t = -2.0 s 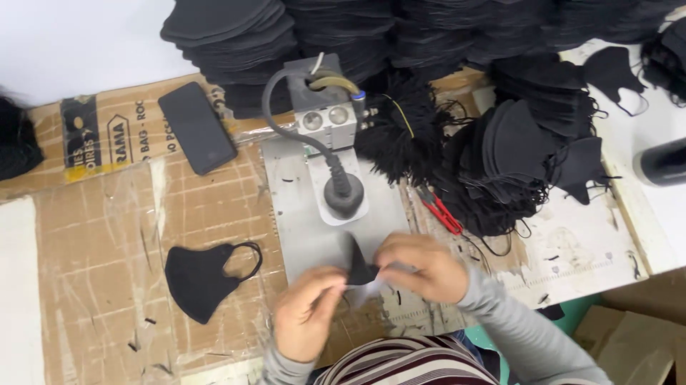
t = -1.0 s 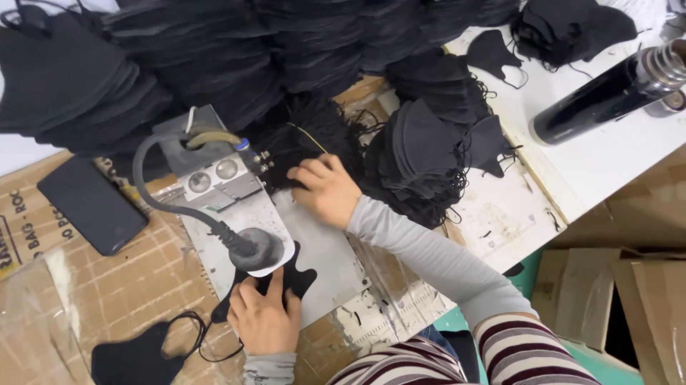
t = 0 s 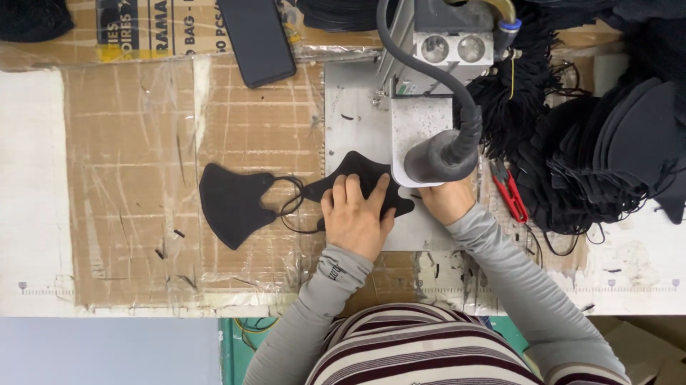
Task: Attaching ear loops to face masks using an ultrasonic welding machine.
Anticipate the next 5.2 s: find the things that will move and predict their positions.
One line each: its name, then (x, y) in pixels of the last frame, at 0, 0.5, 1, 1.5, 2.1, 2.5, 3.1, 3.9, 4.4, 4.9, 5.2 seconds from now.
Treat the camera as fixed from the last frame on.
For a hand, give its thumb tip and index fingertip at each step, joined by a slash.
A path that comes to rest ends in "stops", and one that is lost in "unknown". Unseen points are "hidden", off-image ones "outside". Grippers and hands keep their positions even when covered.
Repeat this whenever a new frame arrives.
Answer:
black face mask: (357, 185) (357, 176) (352, 158) (352, 154) (364, 181) (254, 189) (237, 198) (248, 206) stops
black face mask: hidden hidden hidden hidden hidden hidden (675, 119) (483, 269) (422, 235) (374, 205) (370, 191)
black elastic ear loop: hidden (432, 194) hidden hidden (413, 198) hidden hidden hidden hidden hidden hidden
left hand: (393, 212)/(387, 174) (389, 201)/(381, 164) (388, 184)/(376, 146) (389, 180)/(374, 142) (356, 200)/(355, 167) (245, 208)/(227, 183) (237, 216)/(194, 192) (445, 278)/(440, 240) (385, 255)/(394, 242) (398, 226)/(387, 200) (395, 215)/(392, 179)
right hand: (419, 177)/(419, 160) (439, 196)/(434, 180) (419, 183)/(423, 164) (418, 173)/(421, 159) (487, 177)/(489, 163) unknown

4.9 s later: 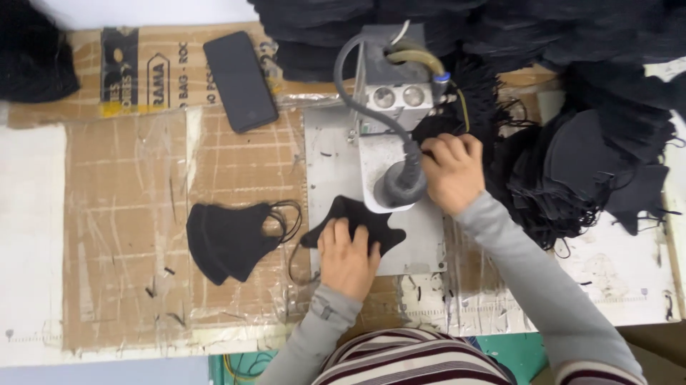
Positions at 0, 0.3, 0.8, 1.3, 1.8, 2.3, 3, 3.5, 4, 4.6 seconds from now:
black face mask: (354, 225) (351, 214) (345, 201) (339, 189) (337, 183) (339, 181) (252, 230) (253, 227) (252, 235) (252, 235)
black face mask: hidden hidden hidden hidden hidden hidden hidden (582, 149) (433, 268) (393, 242)
black elastic ear loop: hidden hidden (450, 185) (404, 213) hidden hidden hidden hidden hidden hidden
left hand: (380, 248)/(368, 223) (377, 238)/(372, 204) unknown
right hand: (427, 172)/(421, 158) (406, 204)/(405, 189) (394, 198)/(393, 188) (414, 220)/(406, 211) (397, 203)/(399, 190) (396, 203)/(397, 191) (566, 189)/(582, 165) (568, 181)/(581, 163) (455, 279)/(458, 266) (439, 268)/(431, 256)

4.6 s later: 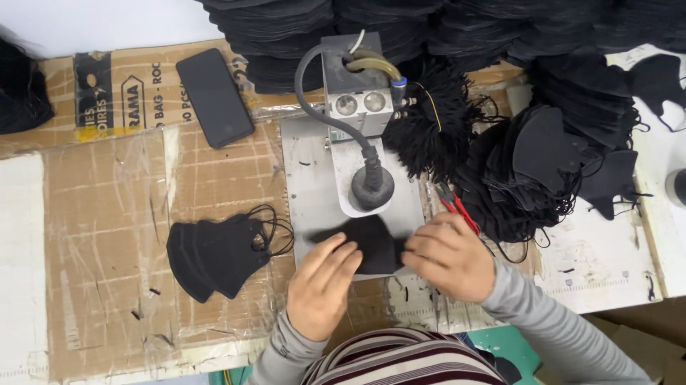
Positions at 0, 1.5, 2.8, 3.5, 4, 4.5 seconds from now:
black face mask: (368, 244) (334, 218) (328, 198) (325, 193) (330, 216) (237, 242)
left hand: (352, 271)/(359, 253) (365, 241)/(350, 205) (358, 219)/(340, 185) (355, 216)/(338, 181) (327, 233)/(318, 200) (237, 256)/(218, 228)
right hand: (414, 266)/(405, 254) (378, 205)/(377, 192) (385, 227)/(383, 218) (376, 205)/(379, 197) (442, 197)/(441, 183) unknown

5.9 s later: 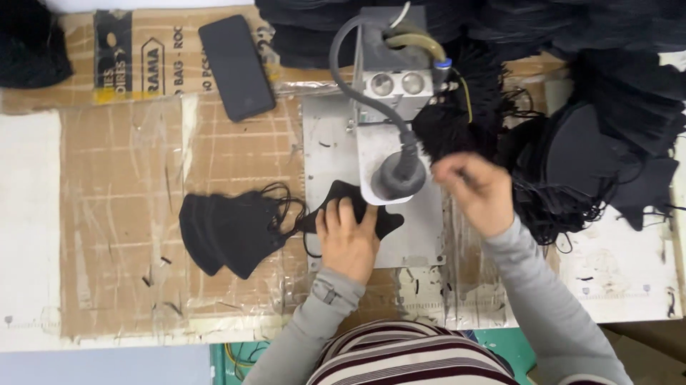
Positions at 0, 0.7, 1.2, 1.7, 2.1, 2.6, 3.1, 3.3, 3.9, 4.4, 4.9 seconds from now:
black face mask: (352, 212) (344, 206) (337, 188) (337, 182) (325, 178) (289, 215) (245, 212) (239, 218) stops
black face mask: hidden hidden hidden hidden hidden hidden hidden hidden (588, 141) (443, 251) (373, 222)
black elastic ear loop: (463, 176) (432, 201) (412, 216) (389, 213) (370, 210) (345, 205) hidden hidden hidden hidden hidden
left hand: (371, 230)/(370, 200) (375, 231)/(367, 198) (367, 212)/(357, 180) (367, 206)/(357, 174) (359, 200)/(345, 169) (282, 233)/(273, 204) (244, 226)/(177, 202) (231, 228)/(173, 207) (268, 226)/(233, 203) (423, 275)/(424, 239) (376, 258)/(369, 227)
right hand: (440, 174)/(439, 167) (387, 194)/(393, 179) (422, 218)/(411, 211) (391, 193)/(396, 181) (404, 194)/(410, 180) (405, 200)/(403, 188) (534, 175)/(529, 175) (608, 156)/(616, 149) (567, 177)/(572, 167) (453, 267)/(451, 256) (458, 129)/(454, 122)

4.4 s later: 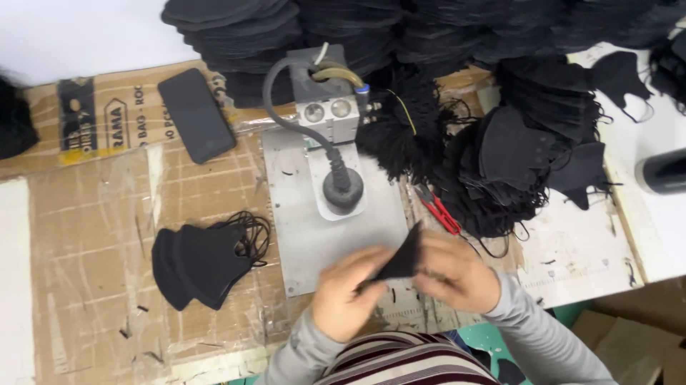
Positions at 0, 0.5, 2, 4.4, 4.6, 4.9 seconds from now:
black face mask: (401, 260) (342, 242) (308, 209) (205, 259) stops
left hand: (388, 285)/(385, 251) (350, 276)/(340, 246) (342, 230)/(324, 197) (262, 275)/(254, 258) (266, 269)/(265, 254) (291, 273)/(291, 259)
right hand: (416, 274)/(411, 264) (410, 146)/(405, 140) (385, 227)/(374, 222) unknown

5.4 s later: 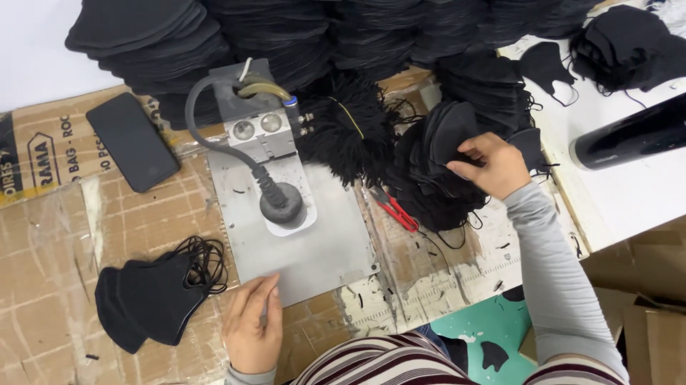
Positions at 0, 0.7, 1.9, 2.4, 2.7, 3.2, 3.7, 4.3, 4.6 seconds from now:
black face mask: (454, 134) (424, 185) (277, 256) (278, 254) (278, 248) (273, 244) (272, 240) (262, 221) (263, 220)
left hand: (275, 291)/(273, 275) (380, 259)/(368, 218) (291, 289)/(278, 268) (301, 269)/(292, 237) (309, 263)/(293, 236) (306, 259)/(290, 231) (303, 254)/(286, 227) (297, 236)/(277, 210) (297, 234)/(276, 208)
right hand: (452, 169)/(462, 150) (473, 188)/(471, 187) (392, 261)/(384, 240) (351, 154)/(348, 150) (342, 207)/(337, 198) (321, 218)/(322, 209) (334, 226)/(329, 214) (328, 223)/(322, 204) (329, 218)/(324, 204)

